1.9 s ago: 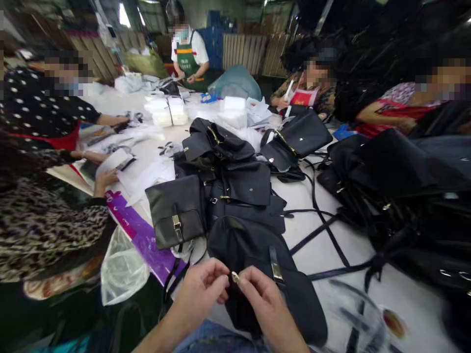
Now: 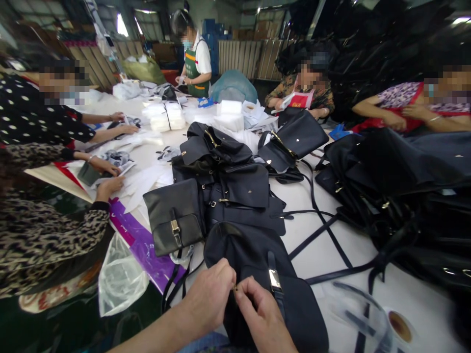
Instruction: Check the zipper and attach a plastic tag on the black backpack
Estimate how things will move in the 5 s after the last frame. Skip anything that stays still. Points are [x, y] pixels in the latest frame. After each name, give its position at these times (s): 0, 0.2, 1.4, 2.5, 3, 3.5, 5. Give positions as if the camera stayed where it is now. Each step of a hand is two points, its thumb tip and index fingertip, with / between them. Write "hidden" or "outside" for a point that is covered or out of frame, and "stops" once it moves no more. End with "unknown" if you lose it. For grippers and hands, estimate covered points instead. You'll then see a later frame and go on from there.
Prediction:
left hand: [228, 284]/[232, 290] [230, 281]/[233, 287] [230, 287]/[232, 295] [262, 273]/[256, 275] [268, 277]/[257, 277] [277, 269]/[263, 278] [280, 279]/[277, 300]

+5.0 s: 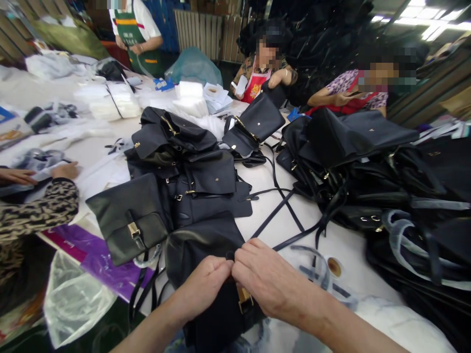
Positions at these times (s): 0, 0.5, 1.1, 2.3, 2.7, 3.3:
black backpack with gold buckle: [213, 277] [211, 278] [214, 273] [217, 293] [220, 295] [227, 286]
left hand: [234, 265]/[231, 286] [234, 260]/[230, 276] [222, 249]/[216, 266] [216, 331]/[225, 324] [193, 278]/[198, 286] [188, 242]/[185, 256]
right hand: [240, 275]/[240, 286] [246, 278]/[239, 285] [266, 296]/[260, 299] [247, 307]/[239, 303] outside [265, 292]/[266, 303]

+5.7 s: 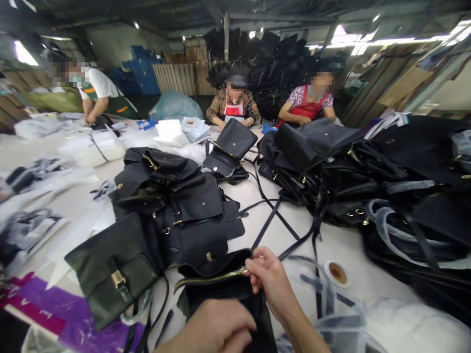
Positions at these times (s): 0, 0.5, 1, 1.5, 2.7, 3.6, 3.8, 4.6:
black backpack with gold buckle: [224, 299] [241, 315] [246, 301] [241, 304] [231, 306] [228, 308] [227, 306] [223, 317]
left hand: [244, 326]/[256, 329] [259, 283]/[267, 277] [258, 272]/[258, 272] [240, 263]/[242, 272] [229, 261]/[228, 276] [230, 257]/[225, 264] [227, 256]/[222, 260] [213, 261]/[215, 268]
right hand: [245, 258]/[252, 258] [267, 267]/[270, 268] [261, 255]/[261, 255] [249, 282]/[244, 270] [233, 269]/[236, 275] [233, 269]/[230, 274] [231, 267]/[230, 272] [225, 273]/[222, 281]

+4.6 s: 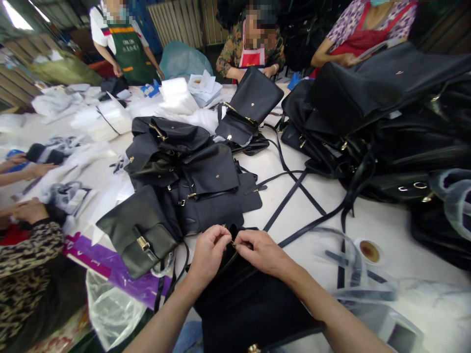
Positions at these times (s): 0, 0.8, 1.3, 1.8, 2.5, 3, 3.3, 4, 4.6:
black backpack with gold buckle: [239, 289] [238, 295] [238, 295] [238, 296] [236, 313] [234, 306] [235, 299] [226, 281] [227, 289]
left hand: [228, 236]/[230, 243] [228, 248]/[232, 257] [232, 249]/[233, 256] [236, 244]/[236, 249] [202, 228]/[202, 235] [238, 251]/[241, 256] [235, 251]/[238, 262] [234, 253]/[238, 261] [236, 251]/[237, 253]
right hand: [241, 248]/[237, 256] [241, 249]/[239, 258] [243, 251]/[240, 260] [240, 247]/[245, 258] [251, 259]/[252, 271] [248, 255]/[247, 265] [245, 257]/[246, 269] [245, 260]/[245, 271] [247, 262]/[245, 275]

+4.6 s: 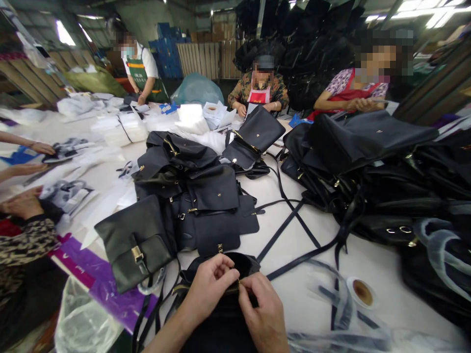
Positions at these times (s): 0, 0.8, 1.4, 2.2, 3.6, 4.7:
black backpack with gold buckle: [222, 310] [226, 318] [226, 322] [230, 324] [225, 338] [221, 328]
left hand: [235, 270]/[235, 273] [235, 281]/[237, 284] [229, 287]/[231, 291] [235, 283]/[236, 297] [227, 280]/[229, 289] [222, 283]/[223, 289]
right hand: [244, 284]/[241, 297] [243, 283]/[243, 298] [239, 296]/[236, 298] [242, 295]/[238, 297] [240, 299]/[239, 305] [239, 297]/[237, 303]

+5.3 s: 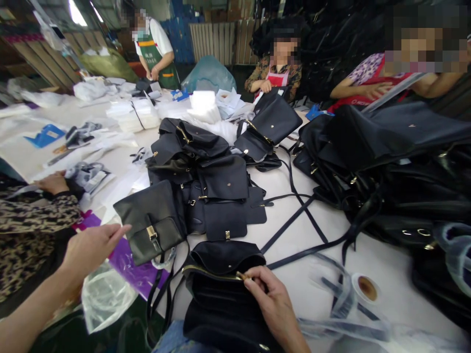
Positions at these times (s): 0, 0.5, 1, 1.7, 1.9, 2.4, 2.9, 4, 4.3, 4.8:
black backpack with gold buckle: [227, 298] [227, 290] [225, 299] [227, 304] [227, 304] [227, 306] [227, 306] [227, 308] [226, 308] [227, 312]
left hand: [124, 228]/[115, 242] [210, 274]/[221, 267] [222, 281]/[232, 283] [233, 280]/[234, 290] [230, 278]/[232, 290] [233, 280]/[235, 292] [228, 278]/[231, 288] [233, 281]/[235, 291] [229, 280]/[232, 290] [234, 286]/[234, 292]
right hand: [247, 279]/[245, 285] [246, 285]/[241, 288] [245, 284]/[241, 289] [245, 285]/[245, 292] [244, 285]/[244, 293] [245, 286]/[246, 296] [244, 288]/[243, 295] [245, 287]/[247, 298] [244, 288]/[246, 299] [249, 290]/[245, 300]

